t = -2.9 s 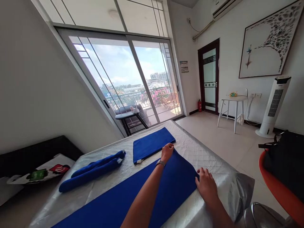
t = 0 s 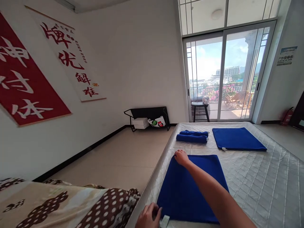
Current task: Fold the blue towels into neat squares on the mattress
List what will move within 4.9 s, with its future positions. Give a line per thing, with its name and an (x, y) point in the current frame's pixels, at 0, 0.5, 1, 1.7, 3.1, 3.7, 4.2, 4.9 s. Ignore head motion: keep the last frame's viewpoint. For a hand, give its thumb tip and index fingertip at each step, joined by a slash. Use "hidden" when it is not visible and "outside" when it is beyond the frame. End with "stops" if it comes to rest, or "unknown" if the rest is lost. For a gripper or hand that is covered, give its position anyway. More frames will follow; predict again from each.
blue towel with white tag: (191, 187) (197, 187) (223, 165) outside outside (232, 184) (221, 186) (227, 188)
left hand: (159, 207)/(159, 212) (161, 202)/(162, 206) (185, 157)/(178, 153) (233, 198)/(207, 182) outside (209, 196)/(208, 194) (191, 207)/(191, 207) (195, 207)/(191, 201)
right hand: (175, 155)/(174, 155) (190, 150)/(185, 150) (275, 135)/(261, 131) outside outside (215, 150)/(210, 148) outside/(253, 214) (288, 226)/(275, 218)

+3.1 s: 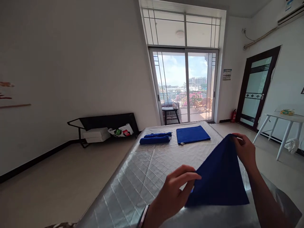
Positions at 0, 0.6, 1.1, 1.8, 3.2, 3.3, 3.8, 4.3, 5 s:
blue towel with white tag: (221, 177) (179, 167) (174, 172) (174, 170) (177, 169) (178, 169) (178, 173) stops
left hand: (193, 178)/(202, 178) (157, 177)/(158, 178) (144, 197)/(147, 198) (143, 191)/(143, 189) (150, 191)/(153, 191) (149, 195)/(152, 194) (145, 203)/(151, 201) (168, 186)/(174, 182) (167, 178)/(163, 169)
right hand: (231, 135)/(230, 133) (168, 144)/(164, 143) (198, 190)/(194, 184) (205, 179)/(200, 178) (206, 178)/(203, 180) (208, 181)/(204, 183) (210, 187)/(205, 188) (195, 172)/(193, 165) (194, 175)/(195, 165)

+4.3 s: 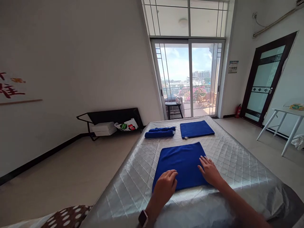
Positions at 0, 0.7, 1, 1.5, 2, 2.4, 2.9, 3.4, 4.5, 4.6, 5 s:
left hand: (174, 178)/(179, 174) (172, 170)/(168, 162) (165, 177)/(159, 169) (170, 173)/(165, 166) (192, 154)/(188, 149) (167, 154)/(161, 151) (172, 154)/(167, 150) (191, 151)/(188, 146) (172, 147)/(169, 144) (182, 149)/(181, 145) (185, 151)/(183, 147)
right hand: (199, 166)/(198, 159) (198, 168)/(199, 159) (198, 165)/(199, 157) (194, 151)/(196, 146) (195, 152)/(196, 147) (194, 150)/(196, 145) (193, 148)/(195, 143) stops

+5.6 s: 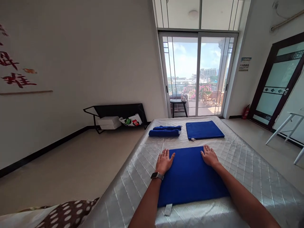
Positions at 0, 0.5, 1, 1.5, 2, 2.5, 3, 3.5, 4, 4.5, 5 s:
left hand: (174, 153)/(168, 149) (173, 153)/(169, 149) (191, 155)/(188, 149) (190, 159)/(188, 152) (174, 158)/(168, 153) (173, 158)/(167, 153) (208, 163)/(205, 154) (174, 160)/(169, 154) (174, 162)/(168, 155) (179, 162)/(175, 154) (198, 155)/(196, 147)
right hand: (201, 151)/(203, 145) (201, 156)/(204, 149) (200, 156)/(203, 149) (200, 156)/(203, 149) (201, 156)/(203, 149) (203, 157)/(205, 150) (203, 158)/(204, 151) (202, 157)/(204, 150) (200, 150)/(202, 145) stops

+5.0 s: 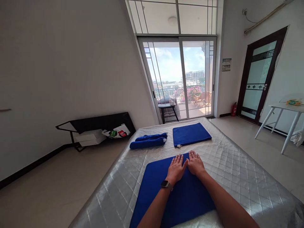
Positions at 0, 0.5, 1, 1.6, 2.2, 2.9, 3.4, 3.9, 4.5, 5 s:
left hand: (185, 162)/(183, 154) (155, 168)/(150, 163) (156, 165)/(151, 160) (172, 177)/(170, 167) (154, 184)/(150, 175) (188, 185)/(186, 172) (156, 199)/(153, 185) (174, 196)/(169, 181) (184, 194)/(180, 179) (153, 205)/(148, 190)
right hand: (187, 159)/(189, 151) (187, 157)/(190, 150) (190, 167)/(193, 158) (190, 166)/(193, 157) (192, 181)/(194, 168) (193, 182)/(195, 169) (194, 185)/(196, 171) (194, 191)/(196, 176) stops

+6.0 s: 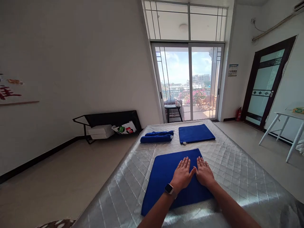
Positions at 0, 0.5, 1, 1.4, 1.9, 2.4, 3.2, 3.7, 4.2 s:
left hand: (193, 168)/(190, 160) (166, 163)/(161, 158) (162, 166)/(158, 160) (163, 167)/(159, 159) (193, 157)/(191, 152) (164, 160)/(159, 156) (167, 159)/(161, 154) (174, 158)/(170, 153) (182, 167)/(179, 160)
right hand: (195, 167)/(197, 158) (194, 166)/(197, 158) (190, 154)/(193, 149) (190, 154)/(194, 149) (191, 155)/(193, 149) (191, 155)/(194, 149) (193, 162)/(195, 155) stops

